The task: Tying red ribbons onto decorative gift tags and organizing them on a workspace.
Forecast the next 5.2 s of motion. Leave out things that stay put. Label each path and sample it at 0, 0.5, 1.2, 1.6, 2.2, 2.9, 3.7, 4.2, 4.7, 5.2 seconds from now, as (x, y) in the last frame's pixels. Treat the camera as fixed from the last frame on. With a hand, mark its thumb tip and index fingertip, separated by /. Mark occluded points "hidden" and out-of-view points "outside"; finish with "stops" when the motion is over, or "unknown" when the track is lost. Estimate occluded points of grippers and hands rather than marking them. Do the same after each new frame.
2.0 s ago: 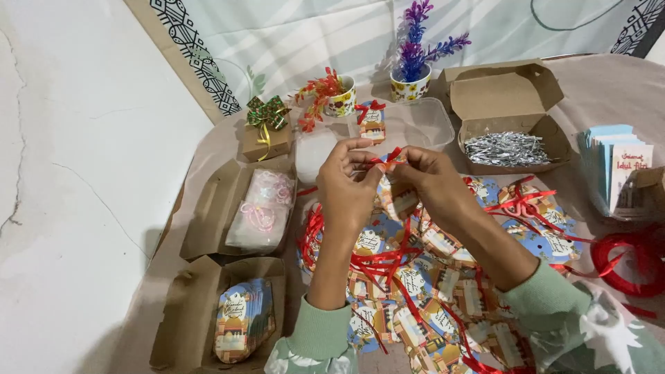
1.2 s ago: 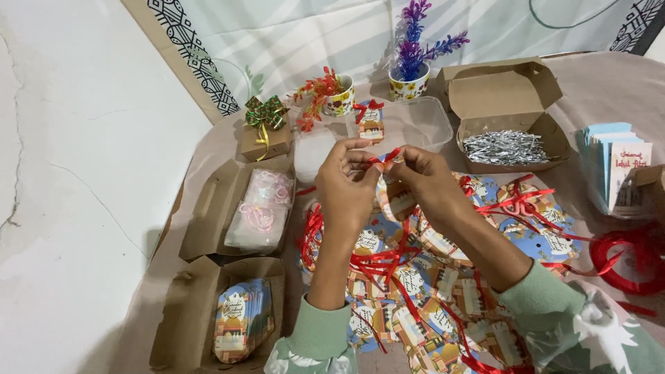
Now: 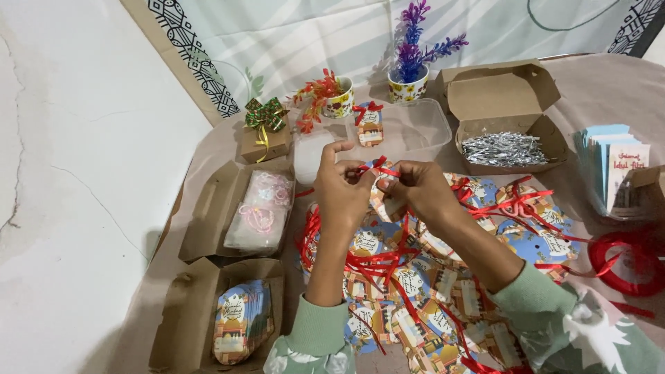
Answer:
gift tag with red bow: (382, 189) (380, 187) (377, 184) (375, 182) (370, 177) (397, 142) (378, 123) (376, 125) (377, 123) (370, 123)
left hand: (371, 173)/(352, 145) (368, 171)/(346, 144) (370, 174)/(347, 140) (368, 174)/(345, 144) (367, 169)/(341, 143) (373, 186)/(358, 167) (365, 189)/(360, 180) stops
right hand: (379, 184)/(383, 189) (375, 187)/(376, 190) (375, 189)/(372, 190) (370, 189)/(367, 190) (376, 185)/(373, 186) (416, 157)/(411, 150) (391, 131)/(390, 132) (385, 130)/(387, 127) (383, 126)/(391, 123) (387, 117)/(389, 115)

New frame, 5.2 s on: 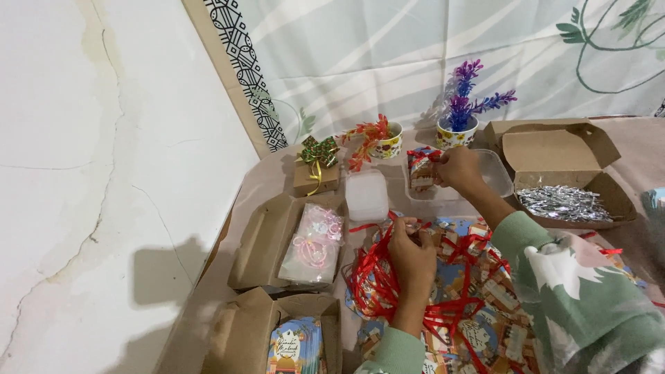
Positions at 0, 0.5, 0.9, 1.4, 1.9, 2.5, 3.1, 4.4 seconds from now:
left hand: (422, 235)/(418, 225) (422, 236)/(418, 226) (422, 235)/(418, 226) (421, 235)/(417, 224) (421, 233)/(417, 224) (429, 234)/(426, 227) (431, 235)/(430, 226) (456, 227)/(454, 233)
right hand: (437, 166)/(438, 164) (437, 162)/(436, 162) (436, 162)/(435, 161) (449, 159)/(450, 156) (485, 214)/(485, 218) (476, 252)/(469, 246) (456, 291)/(447, 287) (475, 237)/(469, 238)

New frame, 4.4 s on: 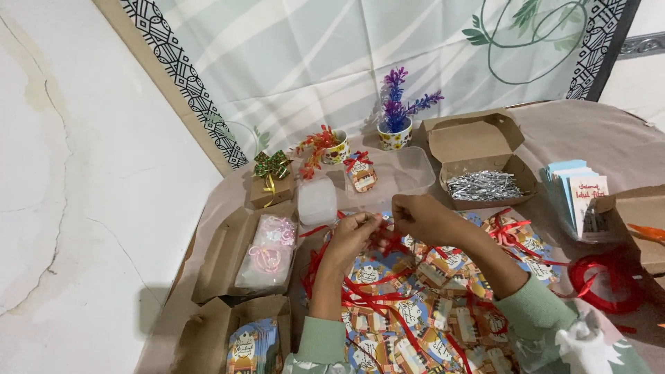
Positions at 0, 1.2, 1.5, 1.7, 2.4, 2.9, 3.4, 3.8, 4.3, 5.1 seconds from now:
short red ribbon piece: (387, 228) (374, 214) (373, 217) (371, 212) (375, 209) stops
left hand: (381, 217)/(383, 222) (366, 206)/(367, 211) (358, 205)/(360, 210) (355, 205)/(357, 208) (365, 204)/(364, 206) (370, 206)/(368, 205) stops
right hand: (400, 223)/(397, 224) (386, 223)/(384, 223) (376, 224)/(383, 230) (376, 219)/(380, 222) (381, 202)/(381, 204) (378, 205)/(375, 201) (378, 207)/(377, 200) (379, 206)/(378, 196) (376, 206)/(374, 202) (377, 210)/(375, 203)

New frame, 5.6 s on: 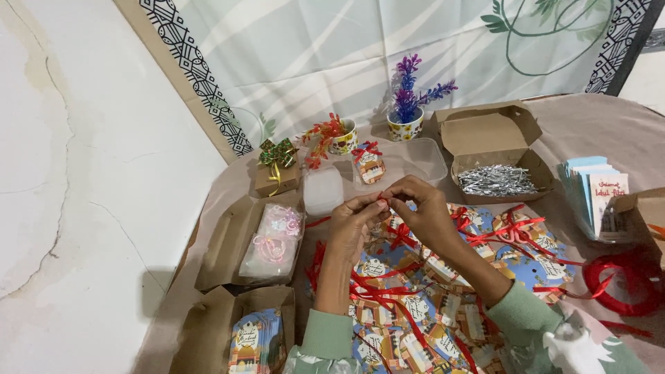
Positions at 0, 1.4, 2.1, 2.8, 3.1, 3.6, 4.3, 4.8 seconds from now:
short red ribbon piece: (382, 197) (385, 203) (383, 204) (384, 200) (384, 200) (382, 191) (383, 202) (382, 212)
left hand: (386, 204)/(381, 195) (380, 203)/(379, 198) (385, 209)/(380, 200) (389, 206)/(384, 197) (385, 207)/(383, 197) (371, 207)/(372, 206) (357, 199)/(355, 202) (380, 211)/(379, 205)
right hand: (388, 200)/(383, 196) (385, 204)/(383, 201) (387, 201)/(386, 200) (391, 206)/(390, 206) (389, 204)/(388, 200) (402, 198)/(397, 199) (409, 186)/(406, 191) (393, 207)/(387, 207)

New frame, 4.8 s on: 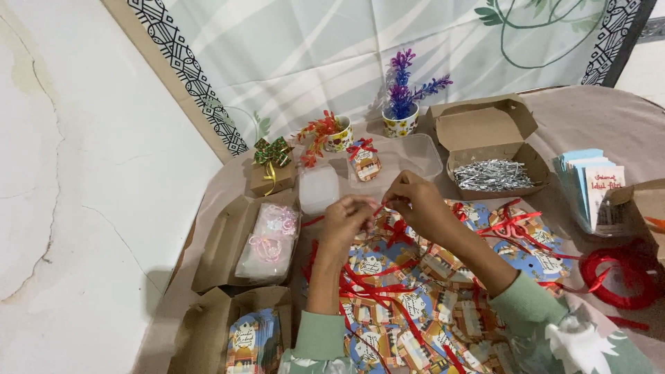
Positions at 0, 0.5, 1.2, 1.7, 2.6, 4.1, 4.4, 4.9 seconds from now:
short red ribbon piece: (378, 209) (380, 199) (374, 198) stops
left hand: (376, 209)/(375, 202) (368, 201)/(372, 204) (351, 187)/(354, 196) (361, 188)/(364, 195) (372, 195)/(367, 193) (375, 199)/(372, 191) stops
right hand: (389, 204)/(383, 204) (393, 197)/(394, 199) (385, 200)/(385, 203) (387, 189)/(387, 193) (380, 195)/(377, 191) stops

